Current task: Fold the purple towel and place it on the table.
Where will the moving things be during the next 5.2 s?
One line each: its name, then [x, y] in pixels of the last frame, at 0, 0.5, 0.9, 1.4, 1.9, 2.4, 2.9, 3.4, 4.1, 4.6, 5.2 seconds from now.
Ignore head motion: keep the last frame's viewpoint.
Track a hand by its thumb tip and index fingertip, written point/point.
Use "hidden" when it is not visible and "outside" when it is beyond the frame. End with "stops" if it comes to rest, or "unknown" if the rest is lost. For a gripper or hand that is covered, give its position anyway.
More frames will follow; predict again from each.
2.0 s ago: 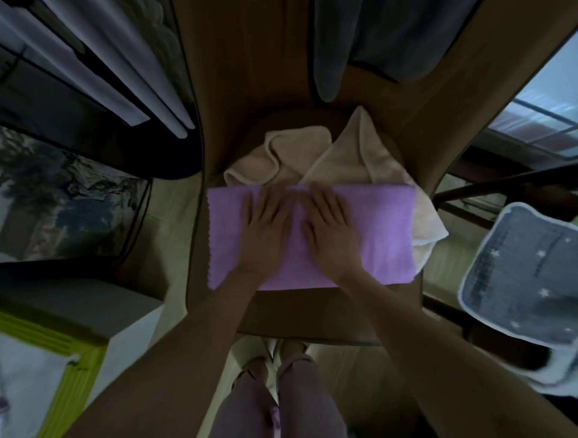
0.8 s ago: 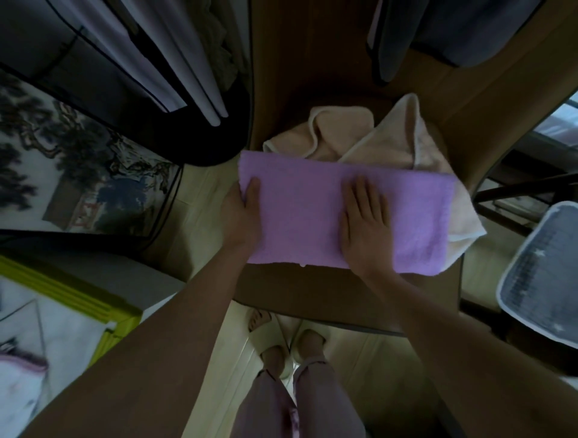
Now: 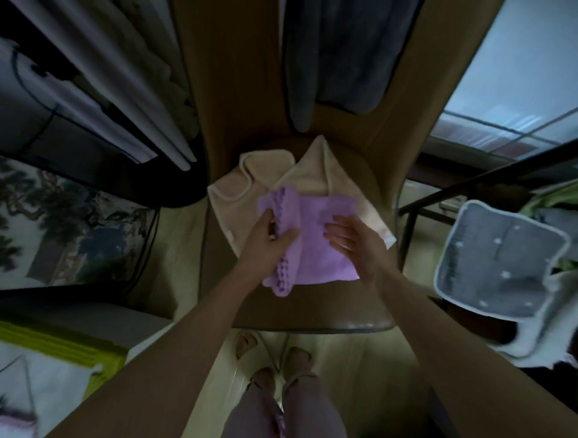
purple towel: [307, 240] [311, 241] [318, 243] [312, 249] [308, 239] [306, 234] [312, 234] [306, 237] [308, 239] [183, 281] [16, 406]
left hand: [298, 229]/[291, 211] [296, 201]/[288, 192] [307, 204]/[294, 199] [300, 210]/[277, 206] [270, 235]/[261, 234] [285, 280]/[283, 261] [274, 280]/[293, 258] [296, 243]/[285, 211] [278, 213]/[276, 218] [123, 288]/[129, 304] outside
right hand: [351, 216]/[334, 220] [338, 213]/[341, 214] [351, 209]/[351, 215] [341, 205]/[342, 209] [334, 243]/[348, 240] [332, 248]/[337, 253] [348, 253]/[351, 256] [318, 232]/[330, 207] [328, 229]/[334, 232] [198, 276]/[207, 259] [16, 390]/[11, 369]

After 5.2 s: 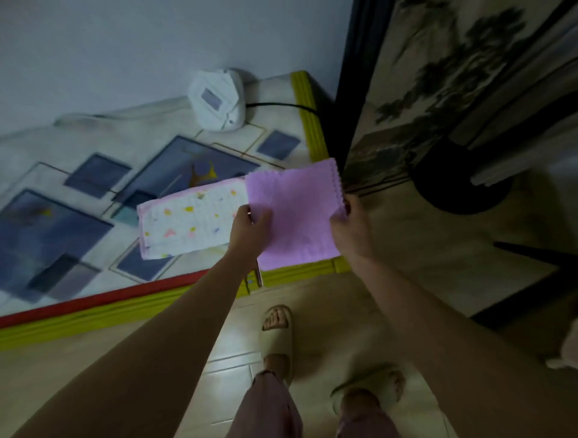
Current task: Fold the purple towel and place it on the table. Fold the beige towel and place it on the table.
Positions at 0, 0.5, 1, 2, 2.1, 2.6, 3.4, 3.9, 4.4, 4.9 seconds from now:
purple towel: [296, 214] [289, 192] [266, 191] [274, 185] stops
beige towel with white trim: [570, 341] [570, 341] [570, 341] [570, 341] [570, 341] [570, 341] [542, 347] [563, 371] outside [520, 372]
white patterned towel with pink trim: [193, 218] [194, 221] [176, 226] [190, 218] stops
left hand: [268, 209]/[264, 211] [235, 202]/[225, 182] [206, 233]/[185, 206] [257, 210]/[249, 183] [292, 213]/[287, 192] outside outside outside outside outside
right hand: [336, 216]/[338, 195] [316, 196]/[319, 181] [289, 197]/[290, 175] [290, 217]/[298, 192] [329, 226]/[342, 203] outside outside outside outside outside

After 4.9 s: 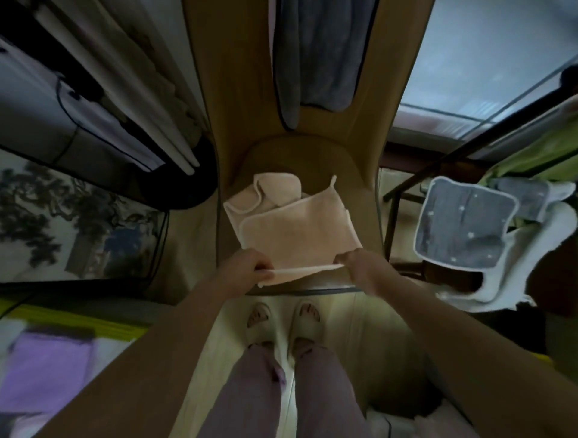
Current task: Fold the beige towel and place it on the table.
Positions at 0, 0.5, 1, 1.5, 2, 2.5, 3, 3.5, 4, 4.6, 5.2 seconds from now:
beige towel with white trim: [300, 235] [294, 242] [294, 242] [297, 240] [301, 235] [285, 238] [281, 234] [274, 231] [268, 227] [266, 232] [267, 225]
left hand: [273, 273]/[269, 280] [260, 219]/[255, 221] [261, 219]/[251, 219] [248, 217]/[247, 222] [237, 216]/[234, 216] [275, 231]/[272, 216] [304, 232]/[296, 207] [224, 211]/[233, 224] [210, 217]/[233, 231] [228, 204]/[235, 220] [241, 205]/[248, 214]
right hand: [352, 266]/[331, 254] [325, 211]/[328, 212] [316, 203]/[313, 197] [298, 215]/[297, 201] [273, 232]/[277, 206] [328, 216]/[339, 213] [337, 217]/[335, 226] [307, 208]/[314, 204] [236, 233]/[236, 222] [261, 207]/[268, 205] [270, 194]/[277, 197]

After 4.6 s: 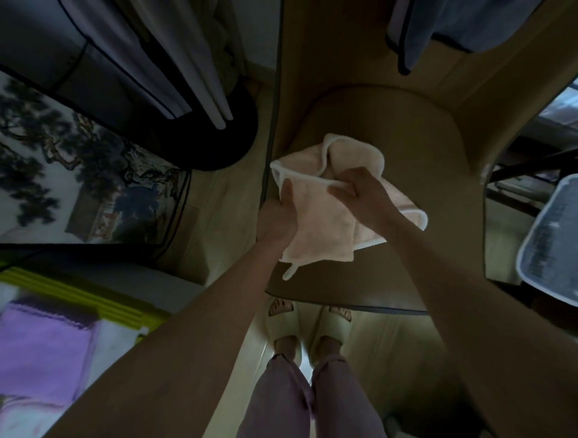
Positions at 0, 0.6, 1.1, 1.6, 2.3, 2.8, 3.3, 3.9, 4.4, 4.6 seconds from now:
beige towel with white trim: [318, 219] [329, 211] [322, 202] [315, 213] [327, 203] [174, 267] [11, 395] [40, 361] [48, 355] [48, 355]
left hand: [285, 178]/[286, 200] [304, 182]/[312, 196] [290, 189]/[291, 205] [283, 203]/[276, 221] [295, 192]/[295, 199] [117, 282]/[136, 288] outside [22, 384]/outside [17, 379]/[22, 365] [95, 343]/[108, 336]
right hand: [329, 188]/[335, 185] [352, 173]/[358, 177] [353, 230]/[345, 205] [353, 235]/[335, 218] [341, 186]/[350, 204] [159, 232]/[177, 204] [25, 366]/outside [30, 356]/[26, 325] [47, 344]/[65, 317] [126, 311]/[148, 285]

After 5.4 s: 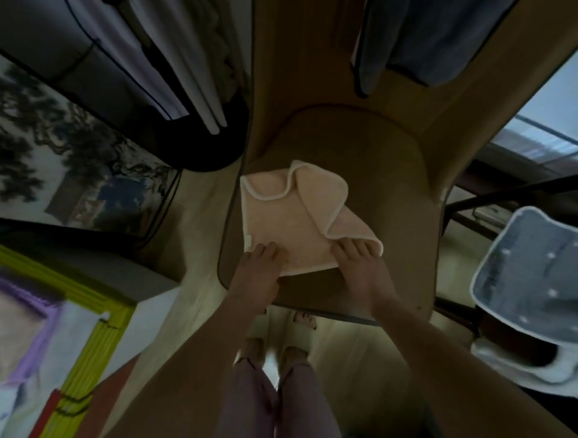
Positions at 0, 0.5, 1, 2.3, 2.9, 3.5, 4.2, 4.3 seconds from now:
beige towel with white trim: [303, 219] [317, 254] [379, 161] [324, 211] [331, 205] [326, 207] [320, 198] [319, 198]
left hand: [274, 276]/[285, 254] [286, 259]/[292, 257] [353, 69]/[365, 75] [295, 173]/[290, 179] [283, 169]/[279, 176] [273, 158]/[265, 162] [257, 159]/[259, 163] [258, 159]/[259, 165]
right hand: [351, 279]/[340, 256] [372, 279]/[359, 258] [542, 151]/[535, 129] [389, 178]/[389, 176] [356, 183]/[364, 164] [358, 180]/[352, 164] [319, 198]/[324, 169] [319, 194]/[323, 166]

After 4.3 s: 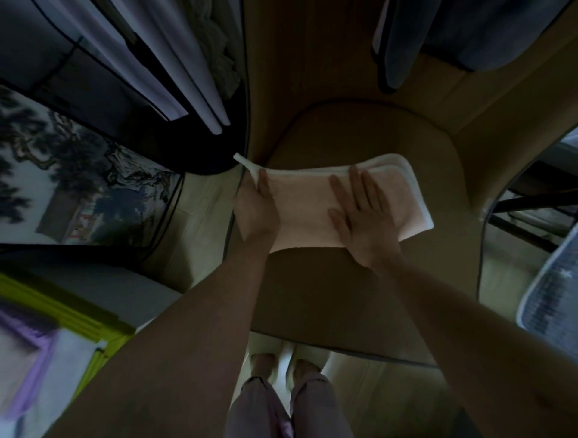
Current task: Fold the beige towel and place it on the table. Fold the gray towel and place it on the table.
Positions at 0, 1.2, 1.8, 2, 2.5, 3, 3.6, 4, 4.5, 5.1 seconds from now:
beige towel with white trim: [332, 206] [383, 223] [376, 223] [372, 222] [373, 221] [373, 220] [391, 184] [397, 187] stops
gray towel with black trim: [461, 34] [461, 34] [461, 34] [461, 34] [461, 34] [461, 34] [461, 34] [461, 34] outside outside
left hand: [259, 171]/[261, 176] [372, 159]/[400, 190] [388, 181]/[392, 180] [377, 174]/[370, 165] [359, 252]/[361, 236] [358, 244]/[375, 185] [383, 182]/[391, 151] outside unknown
right hand: [333, 210]/[337, 175] [412, 200]/[414, 190] [393, 217]/[416, 188] [387, 220]/[408, 190] [390, 218]/[412, 188] [390, 218]/[412, 188] [422, 165]/[439, 136] unknown

